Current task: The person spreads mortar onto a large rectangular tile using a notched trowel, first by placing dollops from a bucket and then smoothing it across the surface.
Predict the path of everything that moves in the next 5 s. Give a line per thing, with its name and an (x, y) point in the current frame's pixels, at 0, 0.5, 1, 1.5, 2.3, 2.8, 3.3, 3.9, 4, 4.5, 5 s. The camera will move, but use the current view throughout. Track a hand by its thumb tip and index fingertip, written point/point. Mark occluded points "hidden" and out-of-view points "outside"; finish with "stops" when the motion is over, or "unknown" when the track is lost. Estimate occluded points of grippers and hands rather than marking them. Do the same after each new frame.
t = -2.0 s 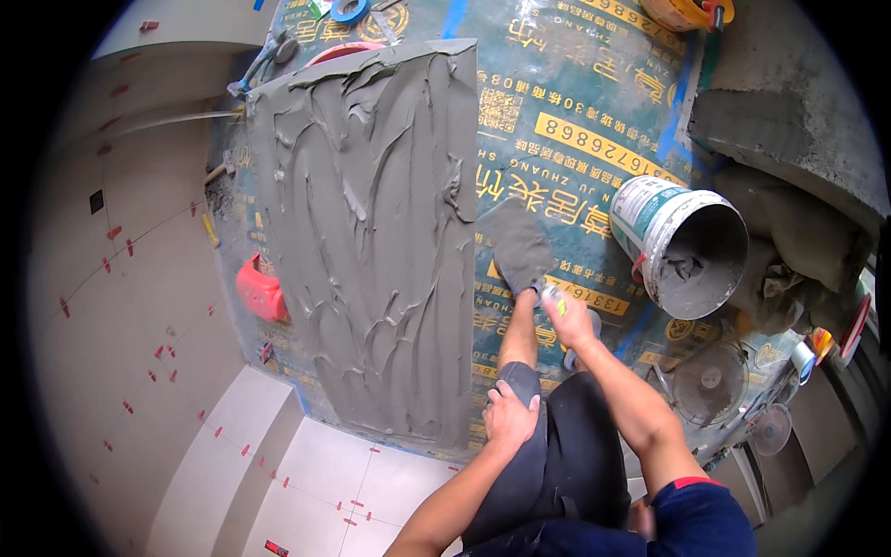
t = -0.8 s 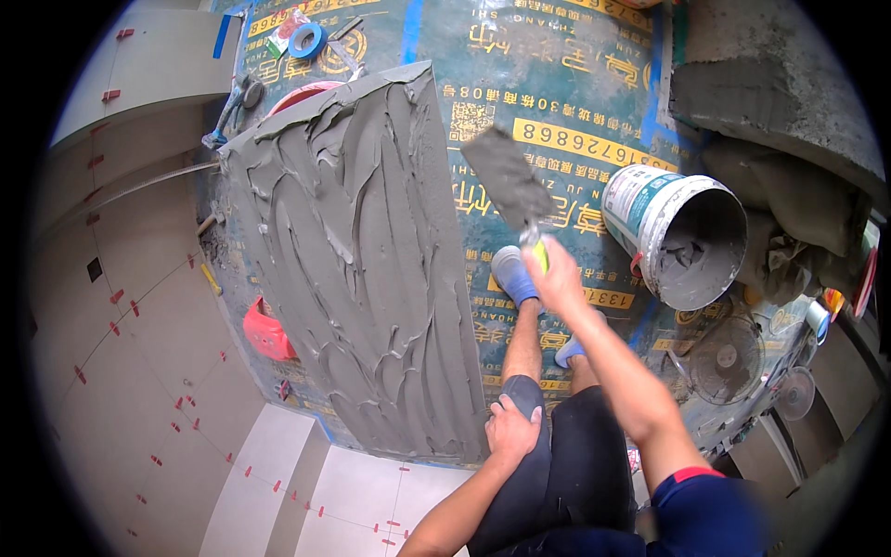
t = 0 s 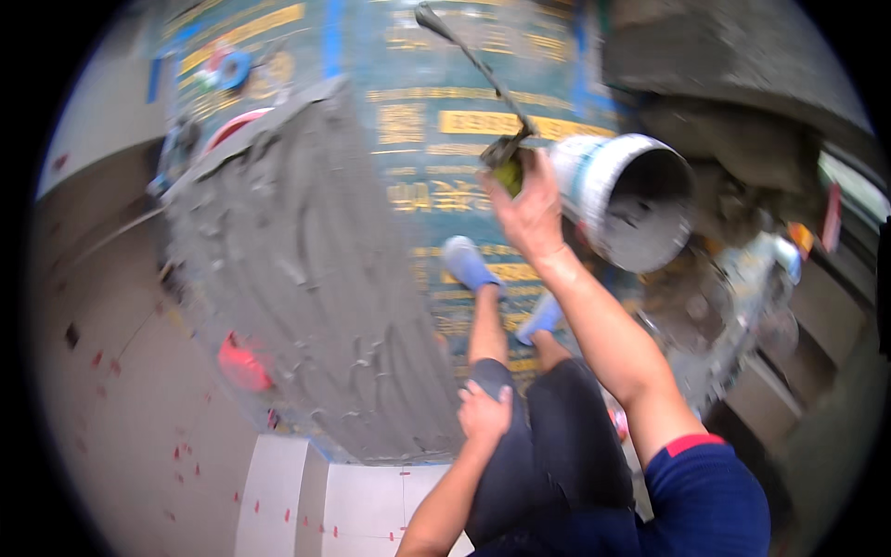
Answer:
trowel with yellow-green handle: (498, 100) (642, 253) (666, 329) (680, 294) (661, 257) (634, 305) (735, 277) (698, 301) (689, 312) (747, 313) (699, 270)
left hand: (506, 389)/(467, 385) (492, 391)/(454, 382) (495, 392)/(457, 386) (519, 389)/(482, 390) (519, 398)/(484, 398) (509, 386)/(476, 383) (499, 380)/(462, 374) (494, 378)/(455, 370) (493, 378)/(455, 369) (499, 380)/(464, 377) (508, 386)/(475, 384)
right hand: (487, 179)/(507, 155) (627, 299)/(637, 290) (626, 374)/(639, 362) (652, 323)/(644, 334) (608, 278)/(615, 275) (585, 333)/(588, 335) (640, 282)/(620, 293) (614, 317)/(593, 323) (608, 332)/(586, 343) (699, 362)/(697, 372) (631, 294)/(618, 311)

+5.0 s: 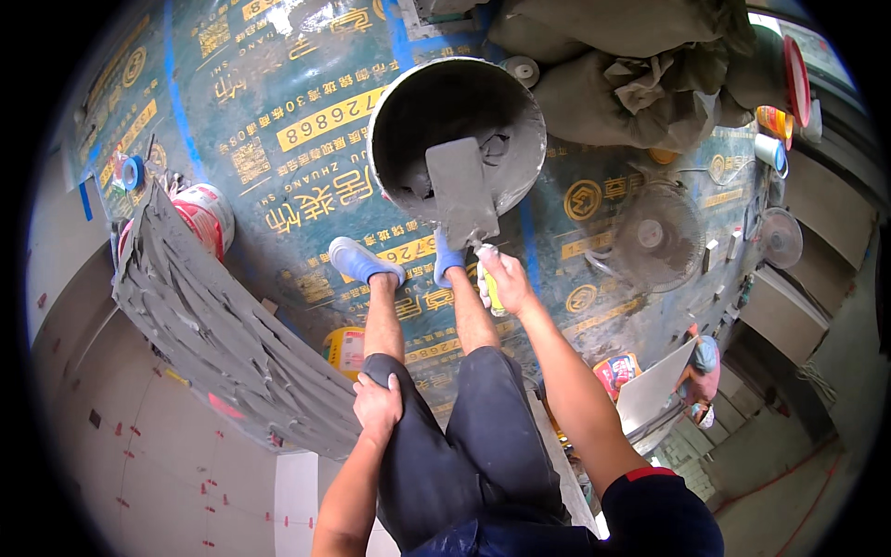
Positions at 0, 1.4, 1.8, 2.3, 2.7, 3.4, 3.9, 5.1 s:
trowel with yellow-green handle: (468, 209) (543, 289) (543, 289) (543, 289) hidden hidden hidden hidden
left hand: (393, 377)/(363, 379) (361, 391)/(347, 389) (352, 397)/(344, 389) (369, 427)/(367, 421) (212, 373)/(206, 351) (154, 247)/(157, 237) (121, 226)/(130, 212) (67, 166)/(76, 169)
right hand: (485, 251)/(483, 274) (590, 298)/(603, 288) (611, 224)/(614, 221) (558, 204)/(561, 213) (485, 123)/(484, 140) outside outside unknown

